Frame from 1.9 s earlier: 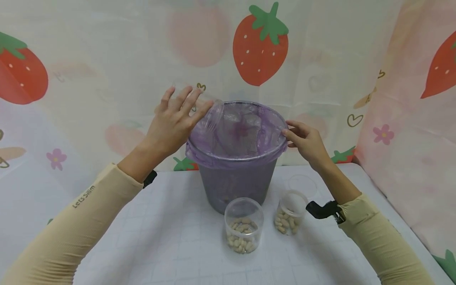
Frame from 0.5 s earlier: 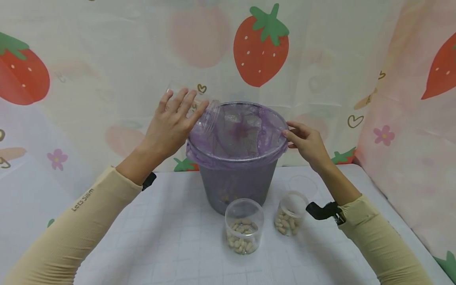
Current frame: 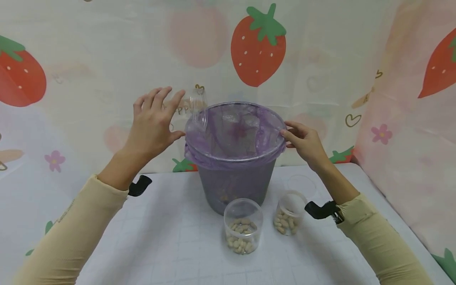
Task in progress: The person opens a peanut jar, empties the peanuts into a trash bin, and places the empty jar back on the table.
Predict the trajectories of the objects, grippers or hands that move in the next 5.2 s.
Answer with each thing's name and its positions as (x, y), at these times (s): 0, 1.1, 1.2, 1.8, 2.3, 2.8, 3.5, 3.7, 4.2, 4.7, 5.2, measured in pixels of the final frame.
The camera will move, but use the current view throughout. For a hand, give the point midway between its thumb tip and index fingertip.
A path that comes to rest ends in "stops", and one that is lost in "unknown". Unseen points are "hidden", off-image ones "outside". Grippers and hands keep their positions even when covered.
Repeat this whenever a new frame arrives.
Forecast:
clear plastic jar: (182, 111) (176, 118) (176, 120) (174, 124) (171, 131) (165, 138) (157, 154) (161, 159) (170, 182) (179, 206) (183, 218)
left hand: (184, 117) (171, 125) (171, 127) (168, 130) (166, 135) (159, 142) (153, 159) (158, 164) (165, 183) (173, 203) (178, 212)

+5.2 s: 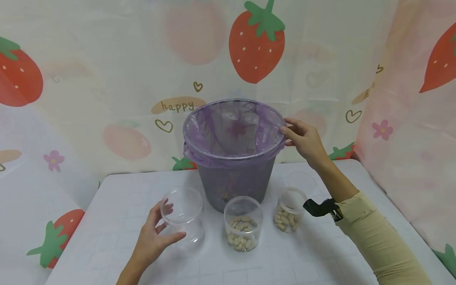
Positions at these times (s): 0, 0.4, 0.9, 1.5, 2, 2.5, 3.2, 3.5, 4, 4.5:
left hand: (178, 210) (179, 215) (177, 218) (177, 221) (177, 220) (173, 217) (178, 208) (186, 204) (208, 209) (221, 213)
right hand: (275, 125) (275, 125) (275, 125) (275, 125) (275, 124) (279, 126) (282, 142) (277, 158) (263, 186) (257, 203)

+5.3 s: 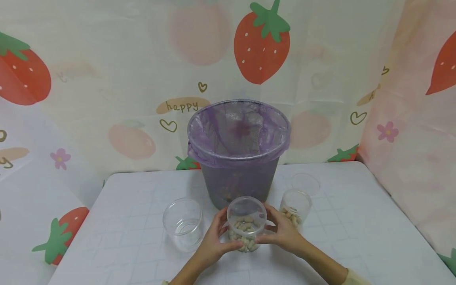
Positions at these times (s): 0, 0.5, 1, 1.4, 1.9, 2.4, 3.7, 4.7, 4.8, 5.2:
clear plastic jar with peanuts: (246, 226) (246, 227) (246, 226) (246, 227) (245, 228) (246, 223) (244, 211) (246, 214) (246, 214) (249, 218)
clear round jar lid: (247, 215) (247, 215) (247, 215) (247, 214) (245, 216) (246, 209) (244, 196) (246, 199) (247, 200) (250, 203)
left hand: (233, 217) (237, 215) (237, 215) (237, 215) (235, 215) (237, 210) (235, 201) (238, 203) (238, 204) (242, 207)
right hand: (252, 214) (250, 215) (249, 215) (248, 215) (247, 217) (249, 212) (249, 200) (253, 190) (250, 191) (242, 198)

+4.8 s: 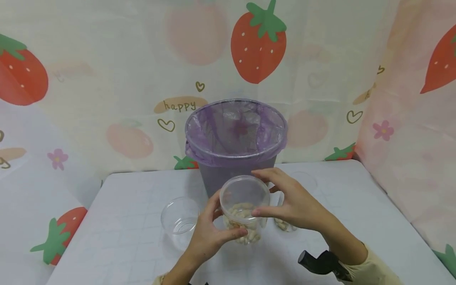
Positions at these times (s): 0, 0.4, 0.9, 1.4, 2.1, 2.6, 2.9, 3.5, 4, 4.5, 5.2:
right hand: (247, 189) (239, 196) (233, 200) (230, 197) (229, 201) (227, 203) (231, 200) (230, 208) (234, 209) (226, 195) (234, 202)

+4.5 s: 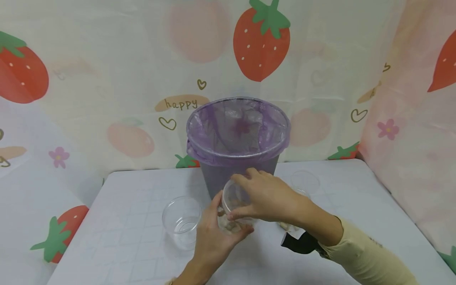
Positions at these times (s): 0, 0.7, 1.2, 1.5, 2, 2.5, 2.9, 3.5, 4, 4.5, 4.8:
clear round jar lid: (245, 199) (248, 199) (250, 197) (250, 197) (251, 197) (253, 191) (260, 184) (272, 177) (289, 169) (311, 164) (320, 160)
right hand: (228, 194) (236, 202) (237, 200) (237, 201) (237, 201) (240, 193) (245, 186) (256, 179) (271, 169) (289, 162) (297, 155)

